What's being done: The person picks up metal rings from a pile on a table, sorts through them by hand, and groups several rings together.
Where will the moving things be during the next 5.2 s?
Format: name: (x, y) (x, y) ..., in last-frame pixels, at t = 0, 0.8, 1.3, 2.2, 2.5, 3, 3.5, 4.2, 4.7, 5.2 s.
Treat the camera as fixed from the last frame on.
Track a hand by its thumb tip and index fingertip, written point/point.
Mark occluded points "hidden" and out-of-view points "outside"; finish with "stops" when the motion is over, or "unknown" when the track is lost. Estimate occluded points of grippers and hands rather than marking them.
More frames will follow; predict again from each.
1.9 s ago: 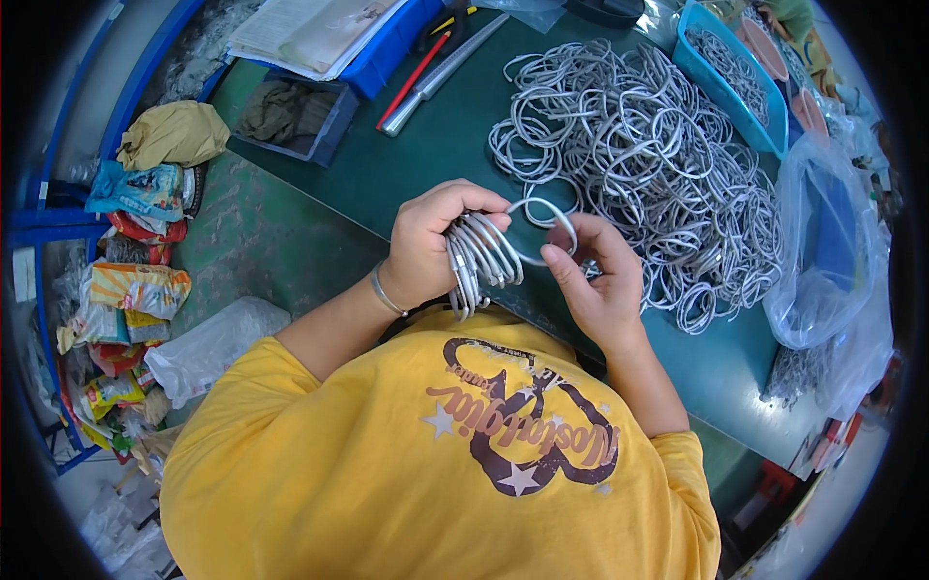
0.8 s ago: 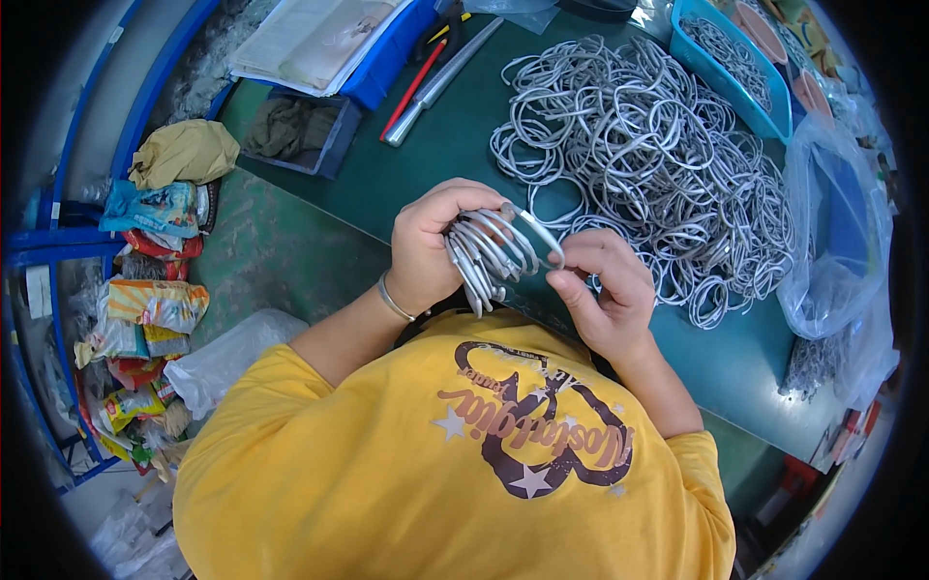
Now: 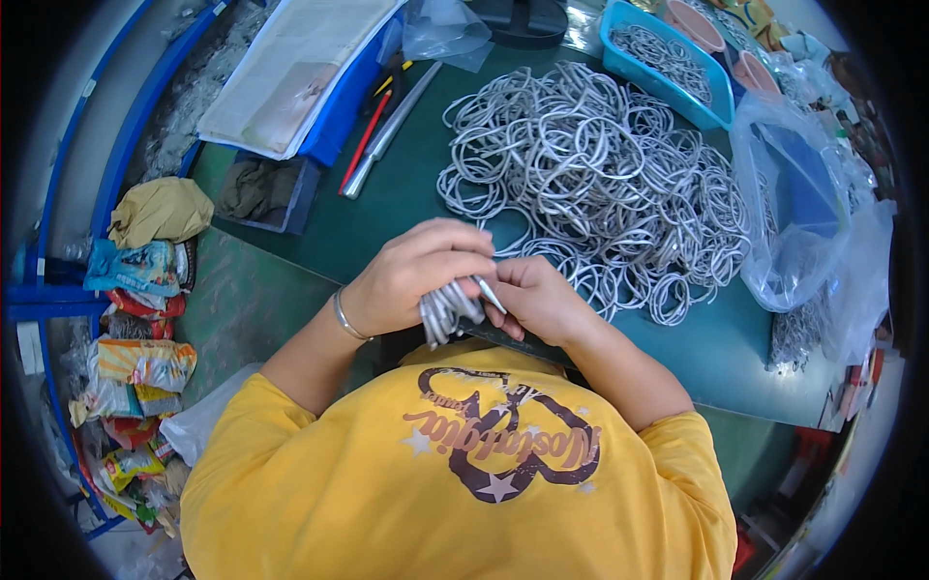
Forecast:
thick bunch of silver rings: (453, 307) (623, 302) hidden hidden hidden hidden hidden hidden hidden hidden
silver metal ring: hidden hidden hidden (544, 267) (546, 278) (529, 282) (530, 291) (546, 285) (481, 293) (457, 287)
silver metal ring: hidden hidden hidden hidden hidden hidden hidden hidden (576, 299) (565, 274)
left hand: (478, 289)/(487, 264) (528, 330)/(547, 236) (485, 272)/(489, 256) (508, 274)/(512, 245) (516, 301)/(531, 256) (516, 289)/(525, 282) (515, 289)/(523, 282) (503, 280)/(512, 244) (462, 238)/(507, 253) (455, 243)/(490, 242)
right hand: (479, 283)/(482, 307) (632, 299)/(631, 245) (737, 160)/(746, 141) (639, 215)/(636, 195) (562, 300)/(555, 284) (562, 315)/(556, 303) (563, 313)/(564, 296) (567, 323)/(575, 288) (594, 279)/(594, 268) (575, 292)/(577, 288)

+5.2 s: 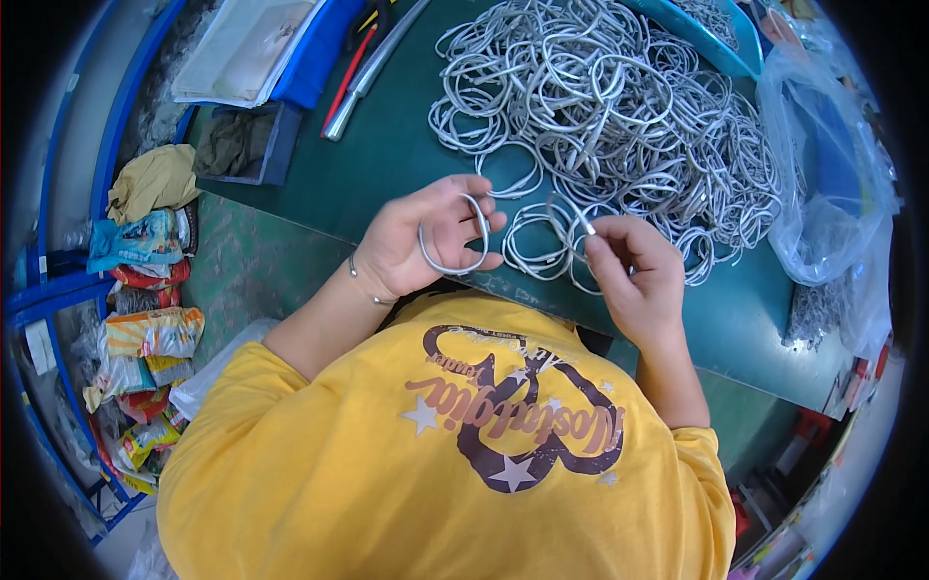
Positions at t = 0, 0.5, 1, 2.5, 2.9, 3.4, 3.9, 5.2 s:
silver metal ring: (453, 233) (475, 237) (474, 238) hidden (489, 236) (484, 223) hidden hidden
silver metal ring: (578, 220) (554, 224) (553, 212) (539, 225) (556, 230) (571, 233) hidden hidden
small bunch of silver rings: hidden hidden hidden hidden hidden hidden (472, 223) (474, 245)
silver metal ring: hidden hidden hidden hidden hidden hidden (614, 256) (543, 224)
left hand: (449, 183)/(491, 182) (514, 225)/(524, 212) (511, 213)/(517, 216) (518, 229)/(520, 222) (520, 252)/(526, 218) (514, 223)/(521, 206) (445, 150)/(498, 166) (505, 201)/(516, 220)
right hand: (589, 242)/(591, 238) (591, 233)/(578, 219) (580, 243)/(584, 226) (579, 249)/(582, 226) (587, 237)/(588, 226) (558, 234)/(537, 218) (620, 240)/(627, 230) (577, 241)/(588, 235)

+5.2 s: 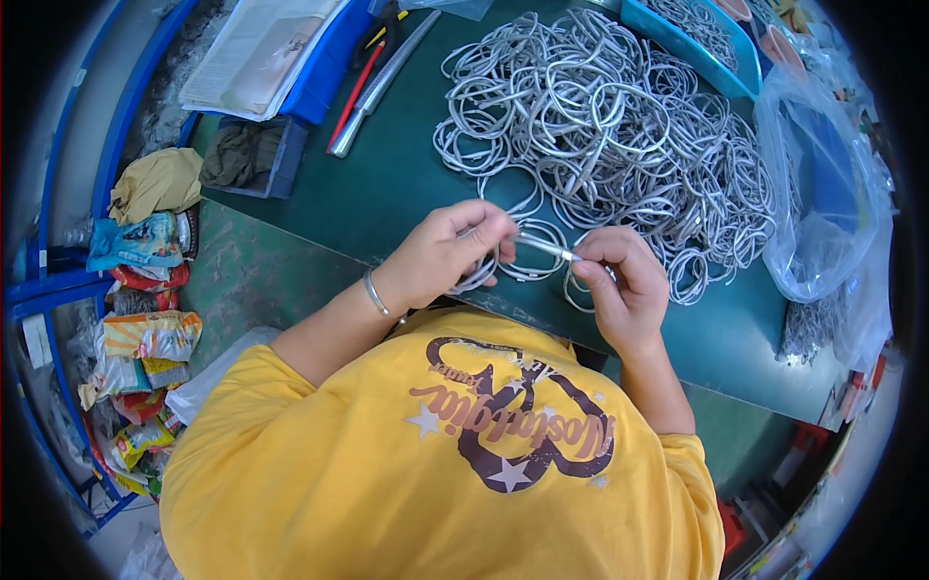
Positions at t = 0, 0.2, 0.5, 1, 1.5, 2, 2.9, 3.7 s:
small bunch of silver rings: (473, 264) (468, 266) (480, 267) (476, 269) (445, 251) (468, 264) (472, 271) (447, 245)
silver metal ring: (540, 245) (526, 250) (538, 244) (523, 268) hidden hidden hidden hidden
left hand: (504, 222)/(514, 240) (497, 226)/(510, 250) (510, 243)/(514, 261) (459, 177)/(526, 211) (422, 177)/(467, 204) (496, 231)/(505, 241) (469, 208)/(509, 221) (420, 181)/(462, 186)
right hand: (573, 262)/(584, 257) (562, 273)/(565, 269) (588, 240)/(573, 224) (554, 269)/(551, 247) (563, 267)/(562, 260) (568, 262)/(565, 258) (567, 265)/(572, 251) (542, 288)/(544, 275)

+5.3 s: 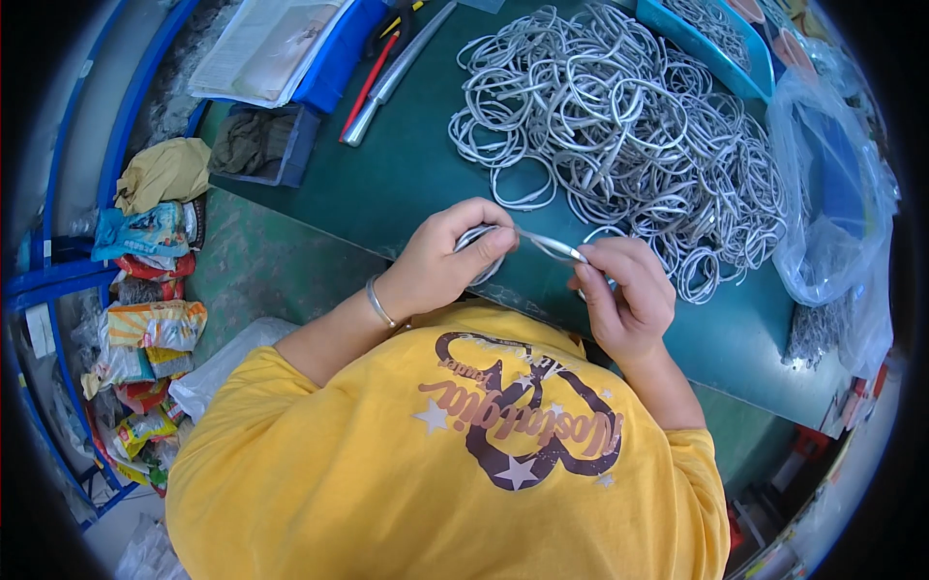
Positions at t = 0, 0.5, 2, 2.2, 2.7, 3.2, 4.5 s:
silver metal ring: (523, 180) (523, 180) hidden hidden hidden (516, 218) (548, 253)
left hand: (511, 234)/(515, 237) (514, 233)/(524, 248) (410, 157)/(513, 169) (407, 155)/(510, 165) (425, 160)/(519, 176) (441, 160)/(527, 181) (502, 225)/(504, 213)
right hand: (577, 265)/(584, 250) (585, 257)/(604, 225) (536, 267)/(534, 251) (534, 275)/(533, 256) (523, 277)/(516, 259) (532, 264)/(541, 249) (576, 262)/(578, 252)

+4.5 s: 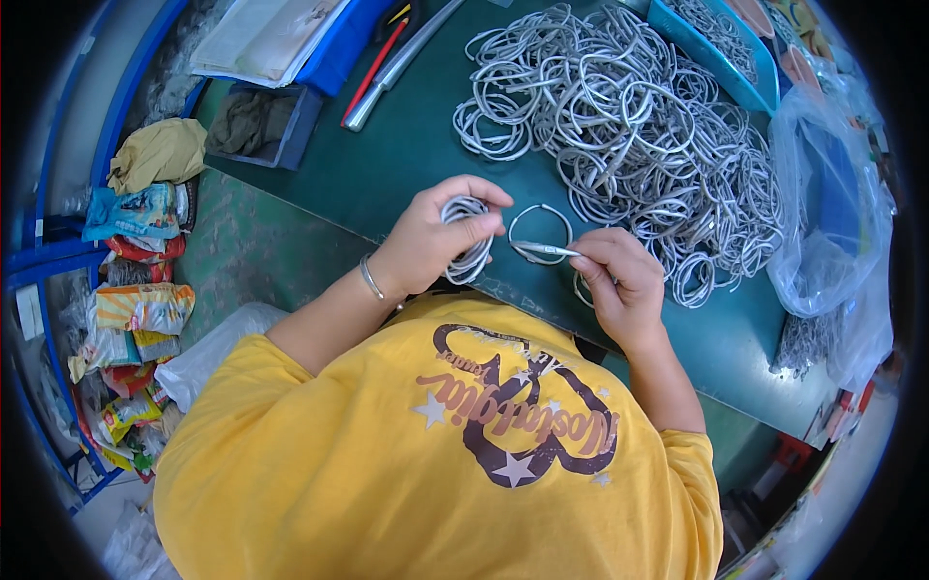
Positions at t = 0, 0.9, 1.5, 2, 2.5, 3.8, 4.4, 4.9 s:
small bunch of silver rings: (464, 241) (477, 267) (476, 249) (455, 229) (471, 245) (496, 205) (842, 224) hidden
silver metal ring: (546, 249) (532, 241) (547, 208) hidden hidden hidden hidden hidden
left hand: (501, 219)/(503, 207) (504, 206)/(518, 242) (478, 174)/(517, 208) (425, 158)/(487, 165) (482, 205)/(507, 199) (448, 132)/(538, 175) (485, 160)/(488, 153) (489, 207)/(481, 195)
right hand: (573, 259)/(576, 250) (560, 250)/(572, 232) (585, 217)/(587, 190) (547, 265)/(552, 251) (586, 245)/(587, 242) (499, 267)/(470, 220) (852, 218)/(865, 205) (696, 257)/(694, 242)

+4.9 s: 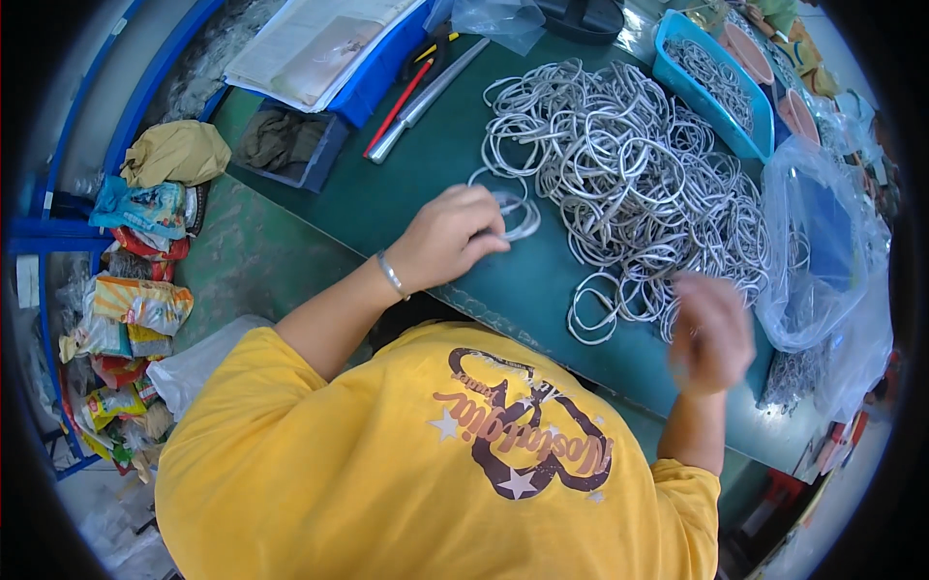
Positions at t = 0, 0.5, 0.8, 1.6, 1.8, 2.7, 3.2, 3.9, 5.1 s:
silver metal ring: (511, 215) (546, 273) (570, 277) (572, 279) (572, 276) (508, 269) (534, 241) (469, 227) (490, 259)
silver metal ring: (511, 215) (544, 253) (544, 253) (544, 253) (544, 253) hidden hidden (555, 263) (557, 261)
silver metal ring: (511, 217) (532, 270) stops
left hand: (498, 245)/(492, 233) (505, 279)/(513, 247) (531, 281)/(540, 250) (537, 277)/(548, 254) (530, 262)/(538, 242) (501, 240)/(533, 225) (499, 197)/(551, 219) (422, 170)/(508, 192) (516, 237)/(535, 240)
right hand: (683, 298)/(680, 284) (581, 293)/(584, 287) (607, 281)/(599, 279) (611, 285)/(610, 277) (608, 290)/(612, 280) (549, 284)/(540, 261) (537, 283)/(533, 261) (567, 293)/(570, 289) (575, 300)/(590, 302)

